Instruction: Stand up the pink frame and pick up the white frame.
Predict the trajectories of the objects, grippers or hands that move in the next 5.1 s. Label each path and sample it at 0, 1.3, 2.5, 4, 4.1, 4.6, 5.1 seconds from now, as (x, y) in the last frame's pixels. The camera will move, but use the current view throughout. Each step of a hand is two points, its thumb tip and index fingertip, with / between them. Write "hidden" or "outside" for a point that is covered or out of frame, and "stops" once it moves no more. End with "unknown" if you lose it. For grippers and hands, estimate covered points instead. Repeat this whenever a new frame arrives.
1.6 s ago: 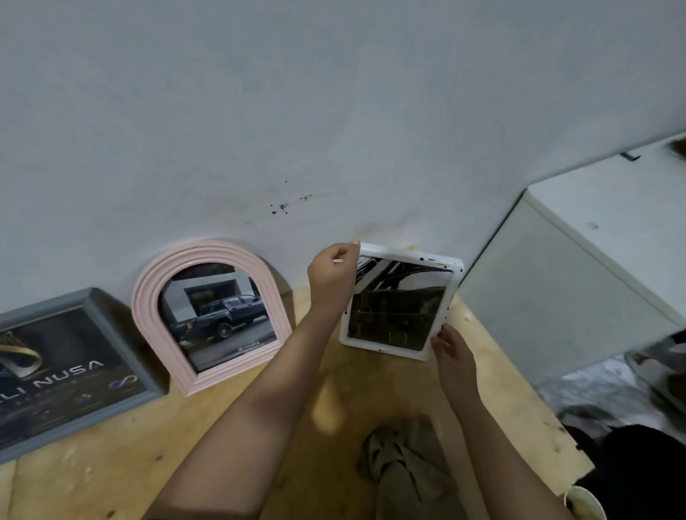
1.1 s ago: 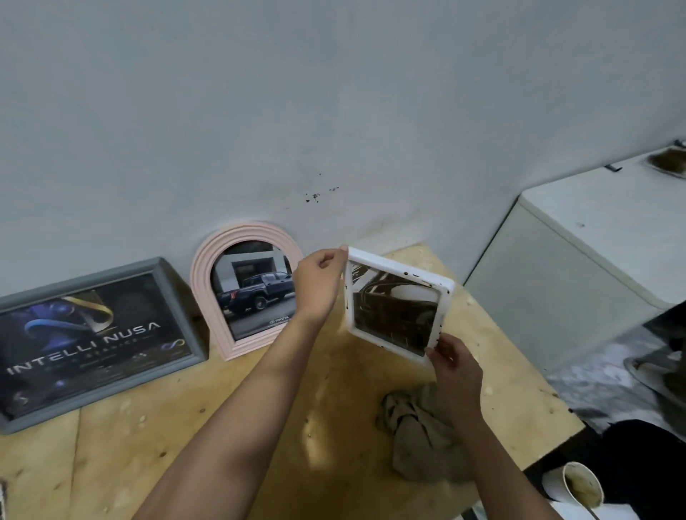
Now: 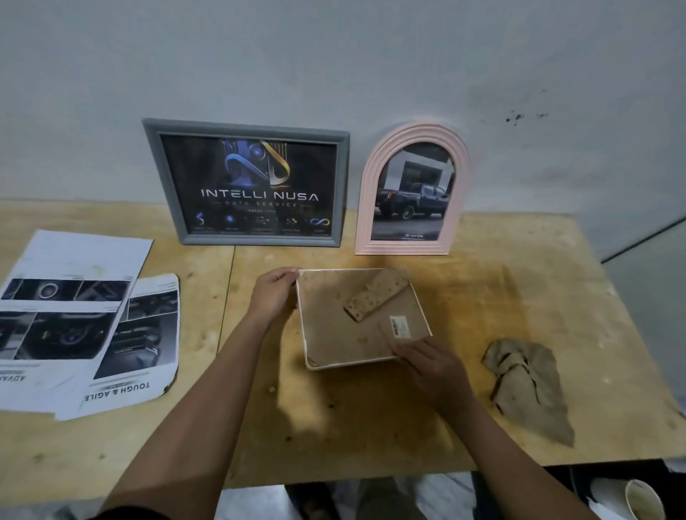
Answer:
white picture frame: (362, 317) (368, 328) (371, 336) (376, 345) stops
brown back panel with stand: (362, 317) (368, 327) (371, 336) (376, 345) stops
left hand: (296, 269)/(303, 267) (304, 338)/(311, 325) (303, 347)/(308, 337) (308, 383)/(315, 385) (307, 383)/(313, 386) (307, 380)/(314, 388) (310, 353)/(318, 348)
right hand: (401, 354)/(396, 347) (319, 307)/(313, 289) (307, 324)/(305, 297) (319, 340)/(300, 330) (318, 339)/(299, 331) (327, 362)/(301, 332) (373, 352)/(360, 319)

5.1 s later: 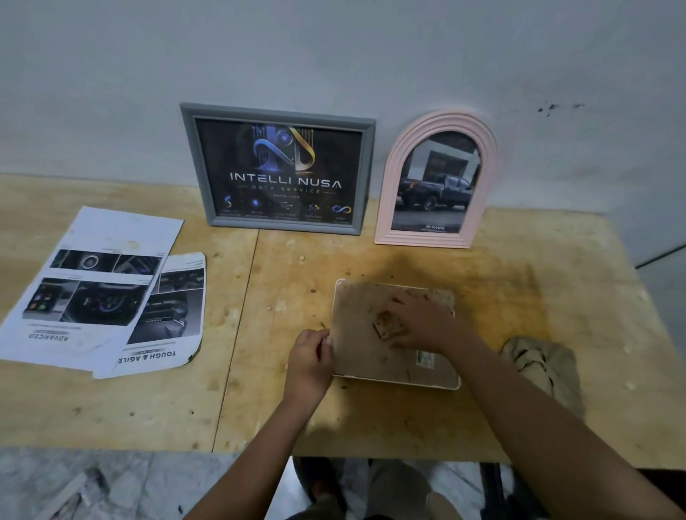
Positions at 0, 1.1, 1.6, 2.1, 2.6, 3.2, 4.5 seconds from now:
brown back panel with stand: (394, 333) (386, 332) (374, 331) (298, 310) (271, 314) (271, 322) (271, 322)
left hand: (325, 334)/(333, 331) (329, 331)/(327, 339) (318, 326)/(314, 329) (244, 319)/(239, 318) (248, 362)/(239, 366) (334, 331)/(338, 313) (350, 302)/(345, 304)
right hand: (387, 338)/(376, 306) (454, 319)/(463, 310) (451, 346)/(448, 348) (460, 350)/(455, 351) (471, 361)/(470, 362) (455, 340)/(459, 328) (446, 303)/(446, 300)

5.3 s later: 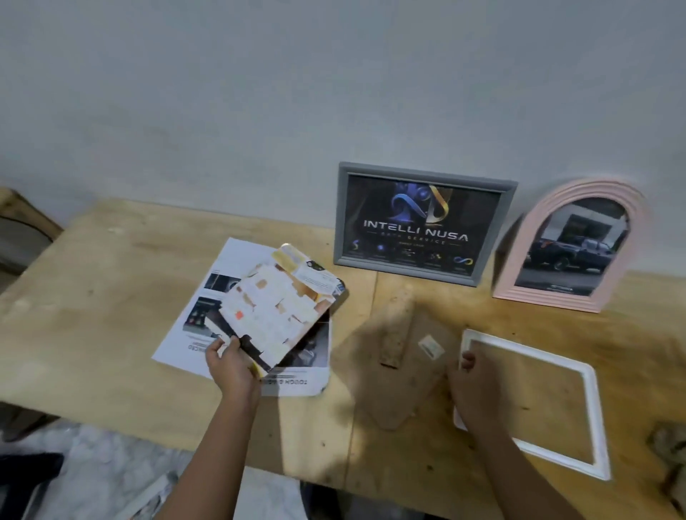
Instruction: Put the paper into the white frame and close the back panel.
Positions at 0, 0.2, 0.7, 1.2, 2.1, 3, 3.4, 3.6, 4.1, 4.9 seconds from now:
photo with white patched back: (277, 309) (235, 312) stops
Tough & Agile printed paper: (304, 359) (304, 359) (292, 341) (291, 335) (474, 322) (525, 397) (527, 396) (528, 398) (536, 398) (527, 397)
left hand: (235, 340)/(226, 337) (199, 344)/(190, 343) (325, 387)/(322, 370) (306, 357)/(314, 346) (415, 276)/(433, 281) (480, 367)/(474, 337) (512, 378)/(496, 340) (508, 386)/(493, 348) (520, 390)/(495, 349) (366, 391)/(344, 363)
right hand: (455, 365)/(457, 366) (458, 367)/(459, 359) (460, 375)/(462, 357) (452, 381)/(455, 359) (514, 363)/(504, 355) (590, 411)/(606, 415) (571, 400)/(573, 372) (550, 405)/(551, 371) (579, 414)/(553, 371) (435, 357)/(437, 322)

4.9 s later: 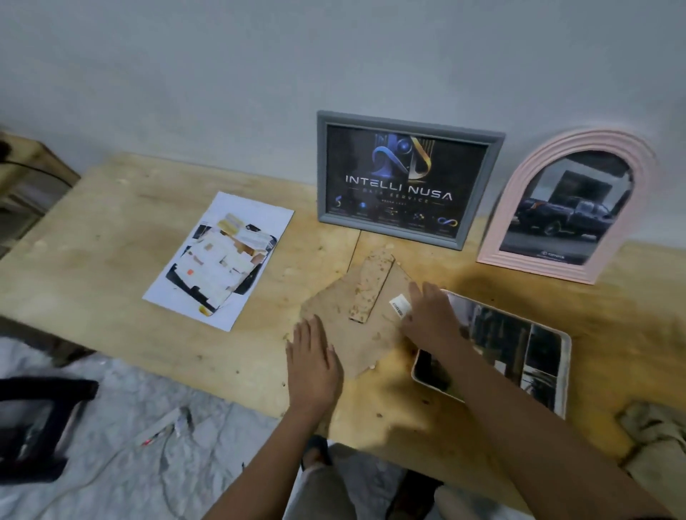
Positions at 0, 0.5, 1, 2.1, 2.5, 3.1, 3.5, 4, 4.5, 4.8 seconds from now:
brown back panel with stand: (359, 313) (343, 315) (325, 285) (481, 367) stops
left hand: (328, 341)/(310, 313) (298, 321)/(296, 307) (261, 277)/(263, 254) (437, 351)/(422, 324) (437, 354)/(431, 321) (429, 326)/(426, 310) (426, 324)/(426, 325) (450, 340)/(444, 305) (456, 356)/(450, 327) (457, 356)/(451, 326)
right hand: (402, 315)/(410, 282) (379, 306)/(403, 286) (363, 274)/(383, 276) (545, 369)/(558, 377) (544, 371)/(558, 379) (555, 378)/(559, 385) (548, 386)/(556, 377) (550, 380)/(562, 364) (525, 394)/(535, 377) (534, 380)/(538, 364)

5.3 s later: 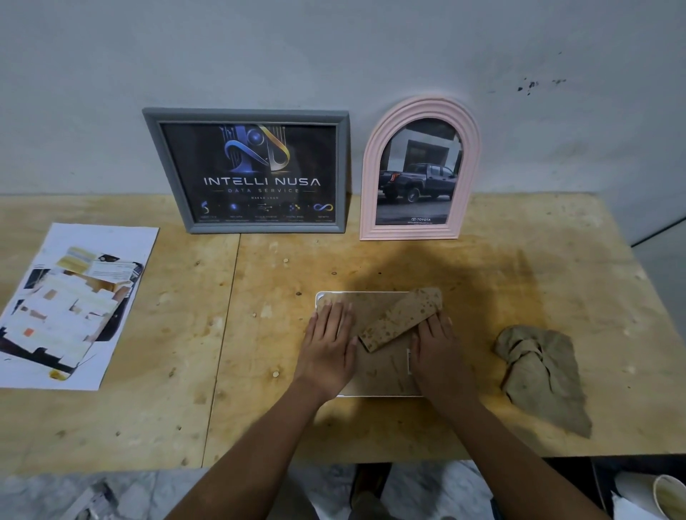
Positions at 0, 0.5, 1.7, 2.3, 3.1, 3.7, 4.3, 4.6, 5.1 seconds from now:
left hand: (352, 339)/(346, 313) (355, 341)/(349, 318) (386, 338)/(397, 296) (385, 356)/(391, 311) (382, 333)/(394, 297) (397, 373)/(370, 314) (397, 376)/(371, 316) (394, 370)/(370, 316) (365, 356)/(354, 311)
right hand: (415, 332)/(420, 315) (417, 331)/(419, 310) (450, 324)/(443, 310) (412, 319)/(409, 292) (424, 335)/(430, 298) (433, 374)/(439, 329) (441, 379)/(441, 339) (439, 378)/(449, 356) (435, 348)/(443, 348)

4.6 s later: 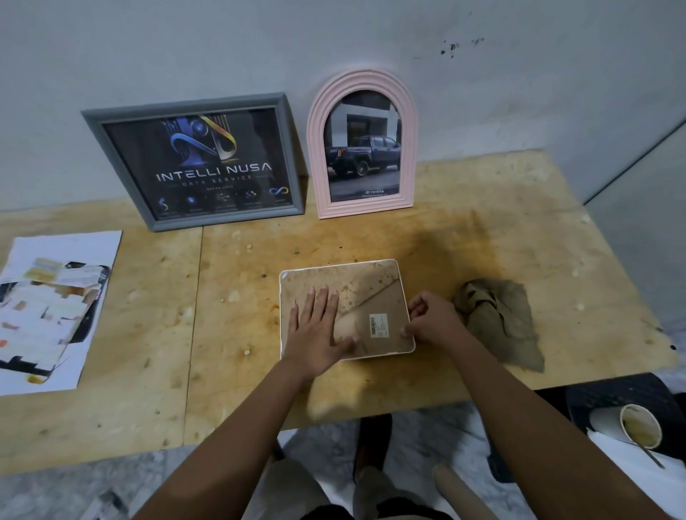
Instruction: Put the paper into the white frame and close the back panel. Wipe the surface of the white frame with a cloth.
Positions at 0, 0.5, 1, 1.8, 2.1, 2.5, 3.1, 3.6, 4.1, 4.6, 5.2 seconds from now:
white picture frame: (344, 311) (344, 311) (346, 312) (354, 229) (365, 241) (371, 277) (369, 296) (367, 297) (368, 297) stops
brown back panel with stand: (344, 311) (345, 311) (345, 312) (353, 229) (379, 271) (409, 323) hidden hidden hidden hidden hidden
Tough & Agile printed paper: hidden hidden hidden hidden (363, 239) (370, 276) (368, 296) (366, 297) (372, 291) (370, 288) (367, 305)
olive-brown cloth: (501, 321) (501, 321) (501, 321) (501, 321) (501, 321) (501, 321) (509, 322) (472, 273) (329, 292) (328, 286) (321, 269)
left hand: (357, 334)/(332, 287) (328, 324)/(315, 284) (289, 314)/(283, 300) (263, 207)/(286, 214) (285, 227)/(300, 235) (301, 288)/(310, 282) (308, 321)/(300, 311) (311, 331)/(307, 319) (309, 327)/(312, 342) (303, 326)/(312, 338) (302, 329)/(302, 319)
right hand: (402, 337)/(410, 315) (395, 309)/(403, 309) (397, 302)/(400, 299) (436, 220)/(423, 222) (444, 232)/(432, 247) (437, 274)/(434, 273) (457, 299)/(471, 280) (480, 263)/(477, 253) (312, 314)/(297, 312) (307, 307)/(307, 313) (308, 267)/(302, 269)

